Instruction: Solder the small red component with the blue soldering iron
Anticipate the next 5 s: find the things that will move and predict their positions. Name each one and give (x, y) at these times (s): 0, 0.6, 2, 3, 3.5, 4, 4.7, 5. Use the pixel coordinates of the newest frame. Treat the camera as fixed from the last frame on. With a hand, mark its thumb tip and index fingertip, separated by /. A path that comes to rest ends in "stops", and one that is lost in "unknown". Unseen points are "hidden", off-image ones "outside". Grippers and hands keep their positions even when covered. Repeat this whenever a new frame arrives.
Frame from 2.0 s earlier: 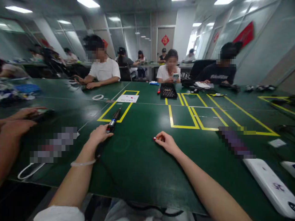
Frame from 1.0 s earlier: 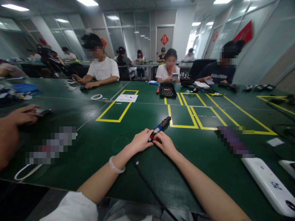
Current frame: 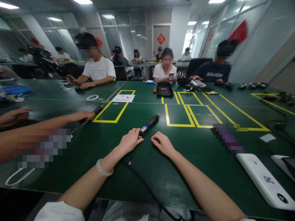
blue and black corded soldering iron: (147, 127) (110, 121) (106, 122) (106, 122) (107, 122) (129, 122) (151, 129) (151, 129)
left hand: (143, 139)/(141, 132) (109, 130)/(105, 126) (151, 134)/(155, 132) (138, 130)/(139, 125) (108, 134)/(102, 126) (128, 135)/(125, 126) (146, 144)/(148, 132) (147, 144)/(149, 132)

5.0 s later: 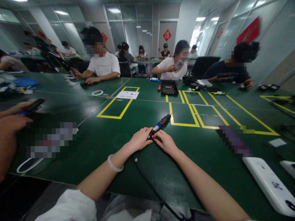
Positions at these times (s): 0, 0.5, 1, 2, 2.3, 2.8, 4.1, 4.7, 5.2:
blue and black corded soldering iron: (158, 126) (158, 126) (157, 125) (112, 116) (112, 115) (113, 117) (113, 117) (114, 117) (141, 120)
left hand: (152, 141)/(154, 129) (153, 140)/(155, 129) (150, 138)/(152, 127) (110, 125)/(107, 120) (110, 123)/(107, 124) (156, 129)/(159, 125) (144, 125)/(145, 119) (115, 127)/(110, 122) (140, 131)/(138, 123)
right hand: (155, 140)/(153, 140) (154, 138)/(152, 139) (156, 140)/(154, 138) (156, 140)/(155, 141) (156, 140)/(155, 141) (156, 139)/(156, 133) stops

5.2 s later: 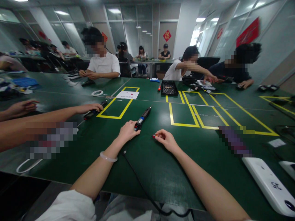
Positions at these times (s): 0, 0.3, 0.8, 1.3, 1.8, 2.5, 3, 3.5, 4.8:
blue and black corded soldering iron: (142, 120) (156, 125) (160, 128) (161, 127) (149, 123) (111, 116) stops
left hand: (140, 131)/(138, 123) (151, 137)/(152, 127) (154, 141)/(156, 128) (155, 139)/(156, 128) (144, 133)/(144, 123) (109, 125)/(105, 119) (115, 120)/(113, 118) (155, 132)/(157, 129) (114, 124)/(106, 118)

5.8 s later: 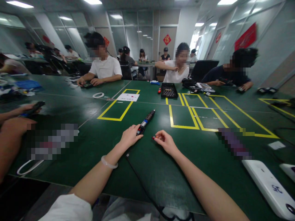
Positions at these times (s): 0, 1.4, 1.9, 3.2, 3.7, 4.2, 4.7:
blue and black corded soldering iron: (145, 123) (159, 129) (134, 121) (112, 118) stops
small red component: (153, 138) (153, 139) (129, 130) hidden (155, 137) stops
left hand: (142, 135)/(141, 125) (155, 141)/(155, 130) (130, 132)/(129, 124) (150, 133)/(153, 131) (156, 137)/(157, 135) (155, 139)/(156, 137) (122, 125)/(117, 117)
right hand: (154, 139)/(156, 137) (156, 140)/(154, 141) (156, 141)/(155, 142) (156, 143)/(154, 136) (156, 139)/(156, 138) (156, 138)/(157, 136) (156, 140)/(156, 138)

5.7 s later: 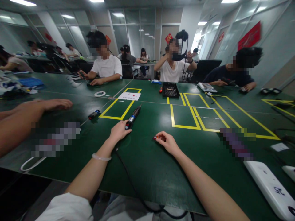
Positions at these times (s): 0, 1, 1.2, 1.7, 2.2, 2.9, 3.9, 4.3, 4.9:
blue and black corded soldering iron: (132, 118) (160, 128) (160, 127) (159, 126) (127, 118) (114, 116) stops
small red component: (155, 138) (153, 139) (153, 139) (151, 137) (121, 127) hidden hidden (157, 138) (155, 137)
left hand: (131, 130)/(128, 121) (153, 143)/(156, 131) (155, 143)/(156, 131) (152, 140)/(153, 129) (123, 129)/(121, 121) (112, 125)/(109, 123) (157, 138)/(159, 131) (157, 140)/(159, 137) (134, 124)/(132, 118)

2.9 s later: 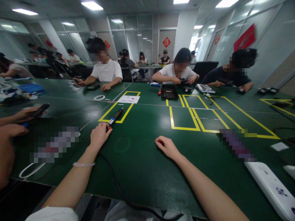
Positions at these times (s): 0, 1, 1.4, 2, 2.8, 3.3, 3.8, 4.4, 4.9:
blue and black corded soldering iron: (113, 120) (113, 121) (113, 121) (113, 121) (124, 121) (155, 128) (158, 130) (157, 129) (138, 124)
small red component: hidden hidden (156, 141) (154, 140) (153, 142) (155, 140) (154, 141) (152, 139) (131, 134)
left hand: (112, 129)/(109, 127) (156, 141)/(159, 134) (157, 143)/(158, 140) (134, 128)/(131, 121) (124, 130)/(121, 124) (151, 142)/(150, 131) (153, 145)/(154, 133) (154, 141)/(152, 134) (133, 135)/(131, 129)

